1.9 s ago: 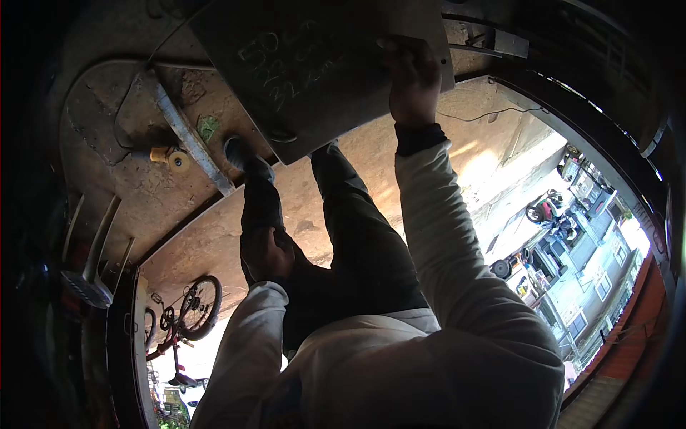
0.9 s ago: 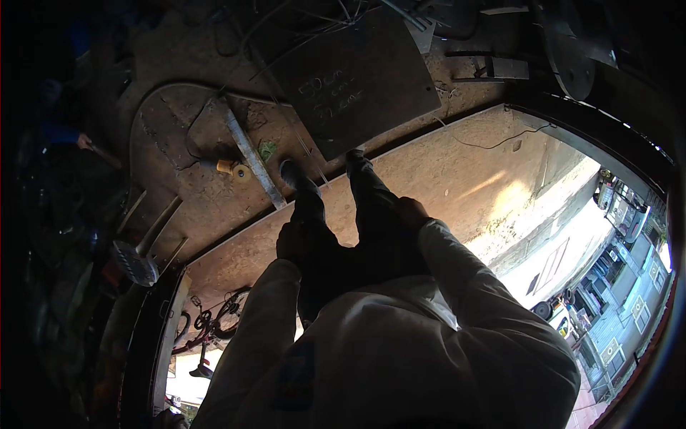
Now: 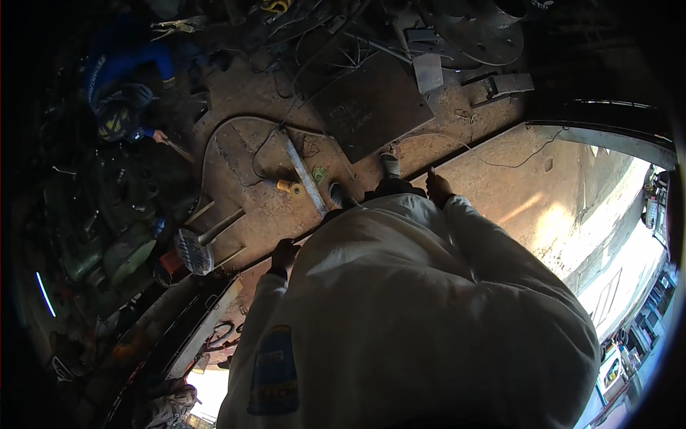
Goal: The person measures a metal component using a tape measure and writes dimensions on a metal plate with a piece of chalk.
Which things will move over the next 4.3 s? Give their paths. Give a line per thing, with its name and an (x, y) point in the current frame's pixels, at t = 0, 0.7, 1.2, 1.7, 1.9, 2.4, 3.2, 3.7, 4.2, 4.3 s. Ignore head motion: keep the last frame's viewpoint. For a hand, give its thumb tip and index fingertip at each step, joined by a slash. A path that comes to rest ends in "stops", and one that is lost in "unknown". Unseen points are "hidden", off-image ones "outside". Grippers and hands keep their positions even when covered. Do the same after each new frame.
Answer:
white chalk piece: (431, 169) (431, 178) (433, 171) (413, 177) (417, 181) (406, 185) (409, 170) (347, 149) (341, 148) (348, 146)
left hand: (299, 246)/(295, 240) (299, 267)/(300, 262) (309, 265)/(308, 260) (302, 275)/(301, 272) (306, 275)/(306, 273) (294, 274)/(289, 269) (303, 267)/(296, 262) (349, 247)/(343, 236) (358, 254)/(351, 243) (358, 255)/(351, 244)
right hand: (429, 170)/(423, 181) (427, 173)/(427, 173) (437, 172)/(434, 169) (409, 173)/(413, 175) (413, 176)/(420, 179) (404, 184)/(404, 184) (403, 169)/(407, 165) (351, 147)/(352, 147) (346, 147)/(348, 146) (354, 142)/(357, 143)

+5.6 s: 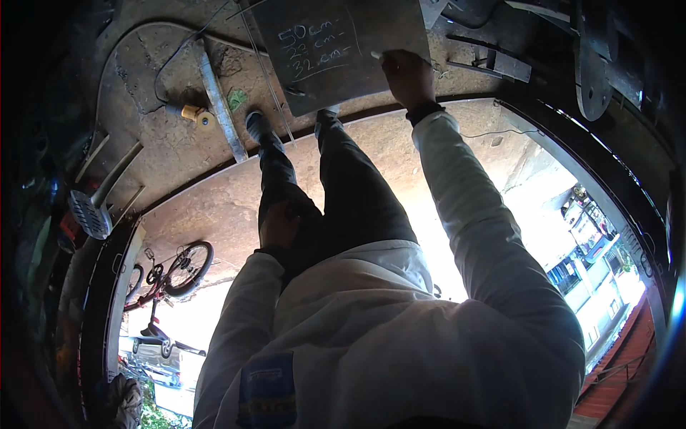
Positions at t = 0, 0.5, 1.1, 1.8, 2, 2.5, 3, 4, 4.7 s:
white chalk piece: (376, 55) (274, 26) (426, 5) (393, 149) (376, 82) (358, 47) (359, 58) (371, 154) (374, 161)
left hand: (297, 218)/(291, 201) (293, 217)/(284, 200) (289, 220)/(281, 203) (235, 231)/(227, 215) (237, 246)/(229, 233) (250, 257)/(242, 243) (250, 257)/(241, 244) (215, 205)/(211, 190) (261, 149)/(273, 155)
right hand: (382, 61)/(381, 58) (279, 25)/(283, 21) (433, 14)/(430, 11) (395, 154)/(397, 153) (381, 86)/(382, 84) (365, 48)/(365, 44) (369, 60)/(367, 54) (371, 163)/(372, 164) (381, 167)/(368, 168)

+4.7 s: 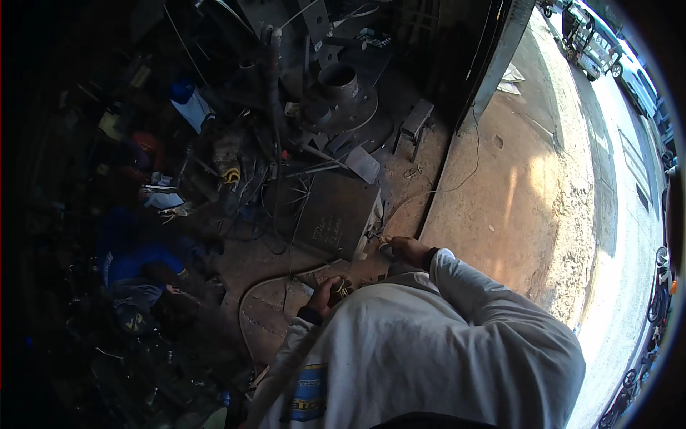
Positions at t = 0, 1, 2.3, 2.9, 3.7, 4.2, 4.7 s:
tape measure with yellow blade: (341, 290) (374, 260) (475, 150) (445, 129) (454, 134) (445, 120) (446, 105)
thin metal rod: hidden hidden hidden hidden hidden (365, 93) (385, 85)
left hand: (336, 279)/(344, 279) (366, 254)/(372, 252) (469, 143)/(471, 149) (426, 121)/(426, 128) (352, 113)/(350, 116) (365, 94)/(365, 91) (401, 103)/(400, 103)
right hand: (388, 240)/(387, 247) (379, 267)/(368, 247) (480, 139)/(478, 133) (443, 127)/(439, 126) (453, 128)/(449, 138) (446, 113)/(442, 127) (450, 96)/(442, 110)

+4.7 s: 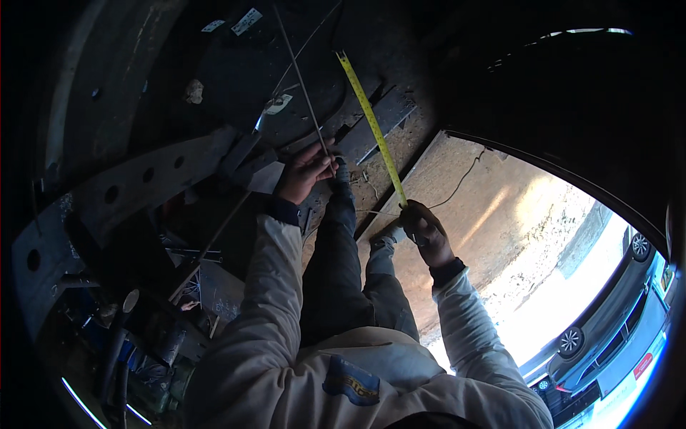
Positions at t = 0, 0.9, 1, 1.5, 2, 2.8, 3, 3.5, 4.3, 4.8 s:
tape measure with yellow blade: (412, 220) (465, 266) (464, 274) (487, 349) (491, 363) (447, 277) (431, 295) (428, 279) hidden hidden
thin metal rod: (304, 91) (412, 113) (419, 119) (490, 218) hidden hidden hidden hidden hidden hidden
left hand: (326, 158)/(331, 140) (405, 234)/(419, 209) (409, 240)/(422, 216) (465, 303)/(502, 228) (472, 327)/(523, 264) (311, 141)/(307, 128) (270, 96)/(269, 95) (288, 94)/(274, 94) (335, 319)/(329, 308) (333, 338)/(333, 333)
right hand: (426, 221)/(403, 208) (481, 285)/(459, 236) (481, 292)/(459, 243) (493, 373)/(478, 314) (491, 391)/(485, 342) (447, 277)/(455, 247) (427, 286)/(436, 275) (424, 270)/(432, 260) (473, 274)/(468, 263) (446, 273)/(444, 266)

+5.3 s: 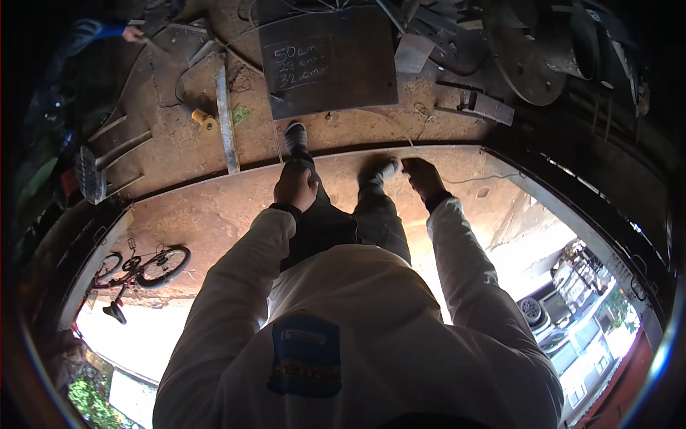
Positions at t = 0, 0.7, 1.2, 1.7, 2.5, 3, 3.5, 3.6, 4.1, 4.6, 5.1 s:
white chalk piece: (405, 175) (359, 74) (347, 50) (342, 53) (340, 53) (340, 60) (357, 56) (355, 55) (354, 58) (359, 53) (369, 57)
tape measure with yellow blade: (312, 180) (288, 194) (283, 188) stops
left hand: (315, 184)/(308, 173) (293, 202)/(283, 183) (286, 192)/(280, 176) stops
right hand: (402, 163)/(401, 164) (360, 78)/(362, 76) (347, 51)/(351, 51) (342, 55)/(347, 56) (341, 54)/(345, 57) (343, 59)/(348, 60) (357, 58)/(365, 59) (355, 56)/(363, 57) (352, 59)/(361, 58) (360, 56)/(367, 53) (371, 59)/(376, 58)

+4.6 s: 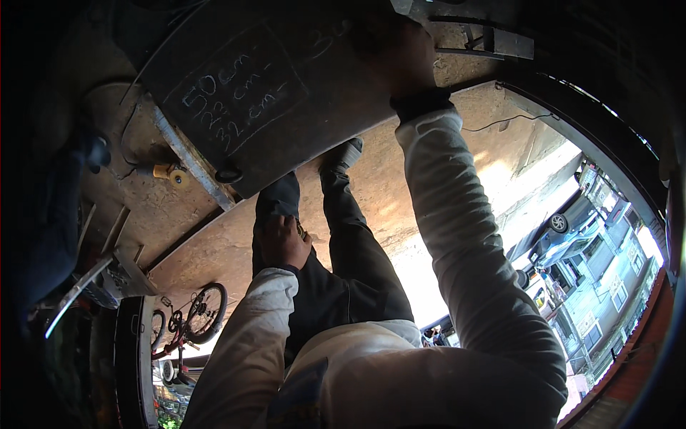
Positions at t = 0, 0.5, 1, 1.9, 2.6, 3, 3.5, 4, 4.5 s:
white chalk piece: (346, 24) (369, 28) (363, 19) (363, 26) (360, 25) (379, 22) (369, 23) (373, 20) (397, 20)
right hand: (351, 30)/(360, 20) (374, 32)/(381, 27) (366, 21)/(372, 11) (364, 27)/(370, 22) (362, 28)/(369, 23) (380, 22)/(388, 23) (380, 21)/(384, 18) (381, 21)/(385, 20) (407, 20)/(408, 20)

